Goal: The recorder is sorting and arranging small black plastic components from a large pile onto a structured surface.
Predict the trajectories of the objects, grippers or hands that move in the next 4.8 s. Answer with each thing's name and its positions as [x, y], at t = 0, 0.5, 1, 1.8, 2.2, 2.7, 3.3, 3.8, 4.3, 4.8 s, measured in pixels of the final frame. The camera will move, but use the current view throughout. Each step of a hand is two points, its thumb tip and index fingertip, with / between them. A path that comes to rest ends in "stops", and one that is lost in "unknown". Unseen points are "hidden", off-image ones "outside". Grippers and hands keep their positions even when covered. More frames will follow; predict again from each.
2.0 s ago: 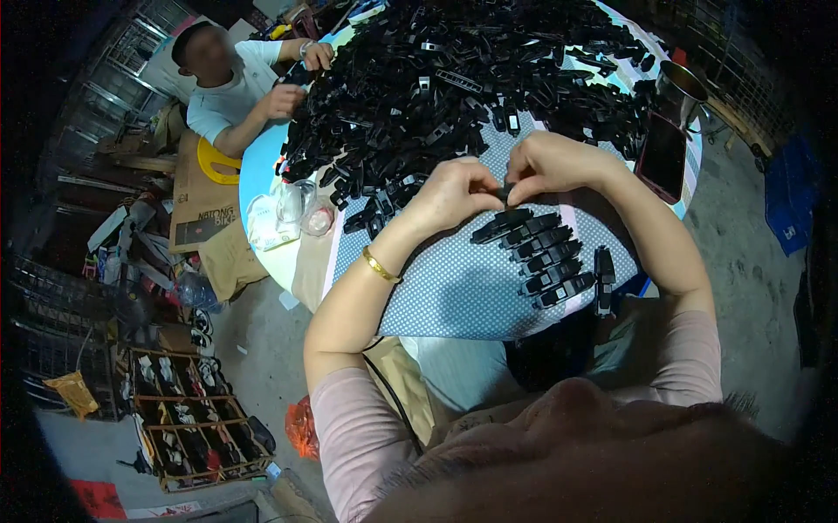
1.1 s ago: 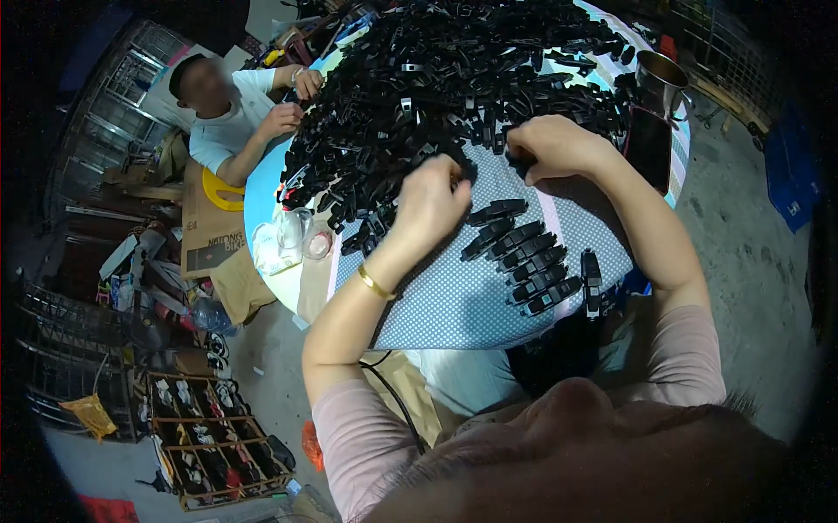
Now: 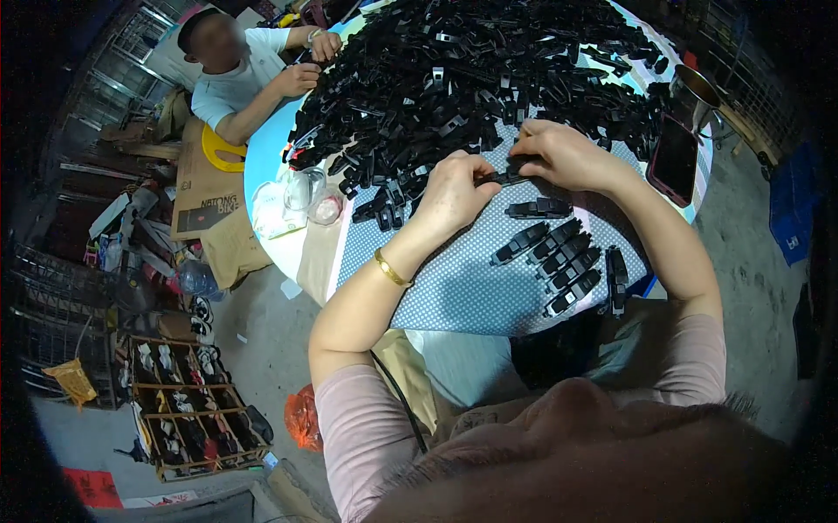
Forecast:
black plastic buckle: [503, 177] [508, 174] [522, 197] stops
black plastic buckle: hidden hidden hidden hidden [486, 140] [505, 165] [517, 179] [520, 190] stops
left hand: [495, 189]/[485, 172] [495, 190]/[485, 174] [506, 183]/[498, 161] [454, 100]/[444, 95] [477, 148]/[469, 127] [495, 182]/[488, 162] [501, 191]/[495, 179] [467, 87]/[472, 79] [476, 155]/[486, 156] [493, 177]/[489, 157]
right hand: [522, 177]/[513, 153] [534, 176]/[524, 154] [520, 158]/[519, 140] [516, 150]/[517, 139] [531, 157]/[532, 140] [520, 173]/[515, 152] [512, 165]/[514, 153] [526, 139]/[530, 129] [527, 136]/[511, 124] [520, 157]/[512, 136]

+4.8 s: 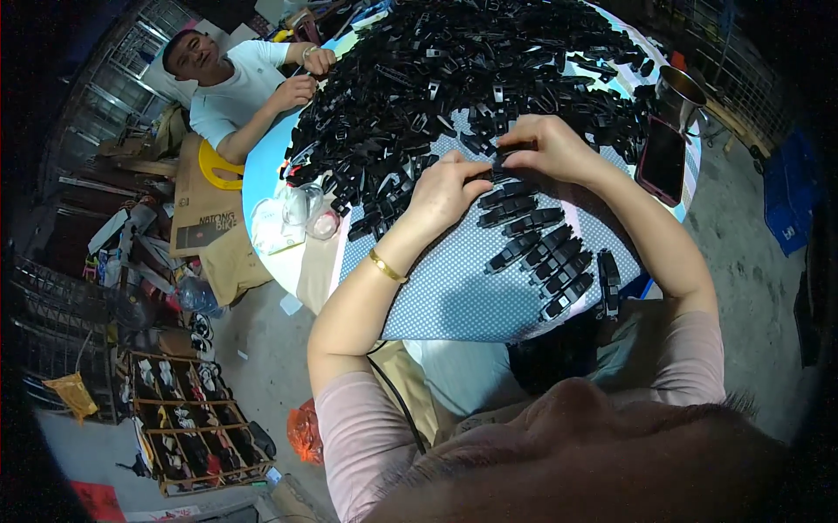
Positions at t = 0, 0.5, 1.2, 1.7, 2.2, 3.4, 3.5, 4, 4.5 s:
black plastic buckle: [492, 173] [497, 174] [527, 232] stops
black plastic buckle: hidden hidden hidden [505, 166] [512, 185] [507, 173] [505, 177] [539, 220] [539, 220]
left hand: [484, 188]/[480, 169] [481, 189]/[471, 177] [449, 111]/[427, 107] [480, 168]/[470, 157] [498, 200]/[491, 187] [494, 186]/[485, 173] [497, 188]/[489, 175] [517, 207]/[513, 197] [493, 181]/[495, 163]
right hand: [510, 168]/[502, 147] [511, 179]/[505, 161] [520, 148]/[521, 125] [537, 149]/[544, 139] [521, 154]/[509, 136] [532, 175]/[525, 155] [524, 182]/[518, 163] [518, 150]/[504, 134] [543, 152]/[533, 132]

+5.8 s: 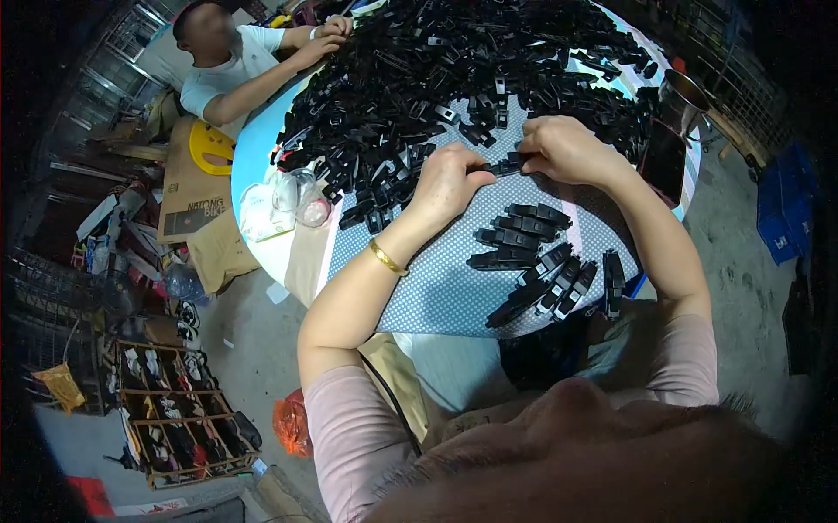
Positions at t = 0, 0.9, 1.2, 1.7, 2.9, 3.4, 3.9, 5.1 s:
black plastic buckle: [504, 166] [516, 201] [529, 207] stops
black plastic buckle: hidden hidden hidden [481, 160] [495, 166] [499, 172] [517, 201] [517, 201]
left hand: [489, 180]/[480, 166] [516, 189]/[515, 185] [503, 168]/[496, 152] [498, 170]/[490, 151] [485, 180]/[478, 165] [498, 188]/[491, 174] [503, 172]/[496, 166] [487, 181]/[484, 166]
right hand: [530, 171]/[526, 153] [491, 86]/[479, 62] [482, 103]/[467, 82] [507, 111]/[502, 101] [522, 166]/[515, 147] [503, 175]/[503, 162] [473, 111]/[468, 106] [514, 130]/[506, 121]

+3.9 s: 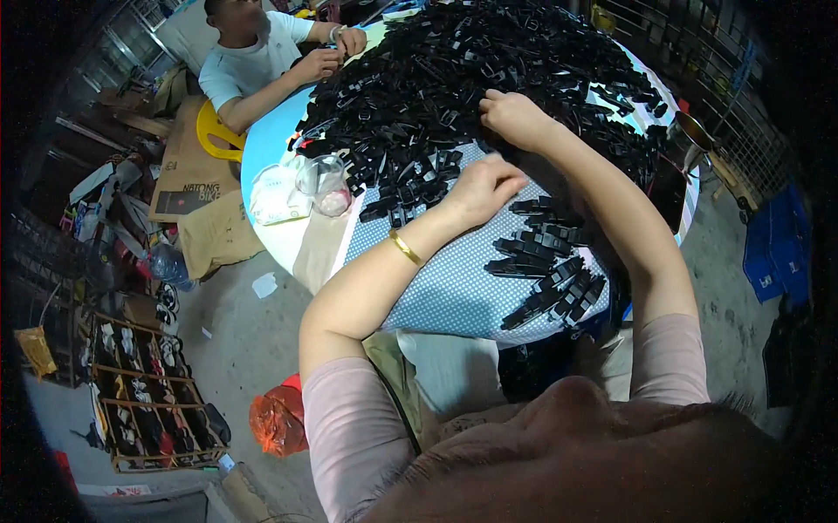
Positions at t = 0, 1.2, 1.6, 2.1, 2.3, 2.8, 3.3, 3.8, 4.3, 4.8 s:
black plastic buckle: hidden [520, 183] [511, 175] [516, 175] [515, 176] [517, 176] [545, 203] [552, 216] stops
small black plastic clip: hidden hidden hidden hidden hidden hidden hidden [503, 88] [546, 150] [523, 158]
left hand: [521, 187]/[514, 180] [504, 194]/[503, 180] [498, 188]/[492, 173] [498, 189]/[492, 175] [495, 190]/[486, 175] [497, 189]/[489, 175] [526, 211]/[524, 199] [512, 173]/[492, 132] [513, 197]/[511, 171] [500, 193]/[494, 177]
right hand: [496, 128]/[491, 122] [532, 150]/[526, 141] [525, 177]/[513, 167] [530, 177]/[521, 156] [532, 182]/[529, 164] [532, 184]/[527, 166] [518, 125]/[510, 109] [496, 105]/[495, 80] [549, 159]/[547, 147] [526, 176]/[520, 159]

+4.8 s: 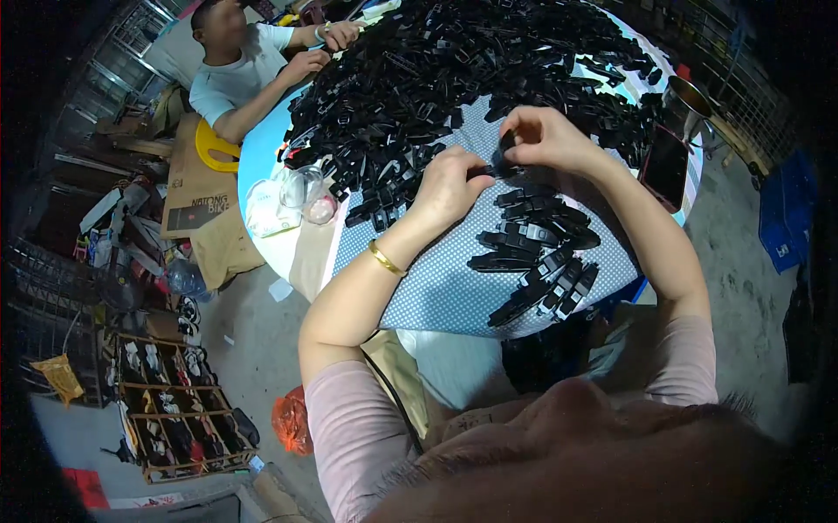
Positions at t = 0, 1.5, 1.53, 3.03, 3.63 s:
black plastic buckle: [492, 171] [541, 200] stops
left hand: [487, 183]/[480, 167] [522, 199]/[519, 186] [519, 193]/[514, 181] [491, 181]/[486, 168] [489, 186]/[485, 170]
right hand: [511, 162]/[505, 145] [461, 107]/[474, 86] [460, 115]/[470, 92] [514, 144]/[543, 150] [529, 183]/[509, 168]

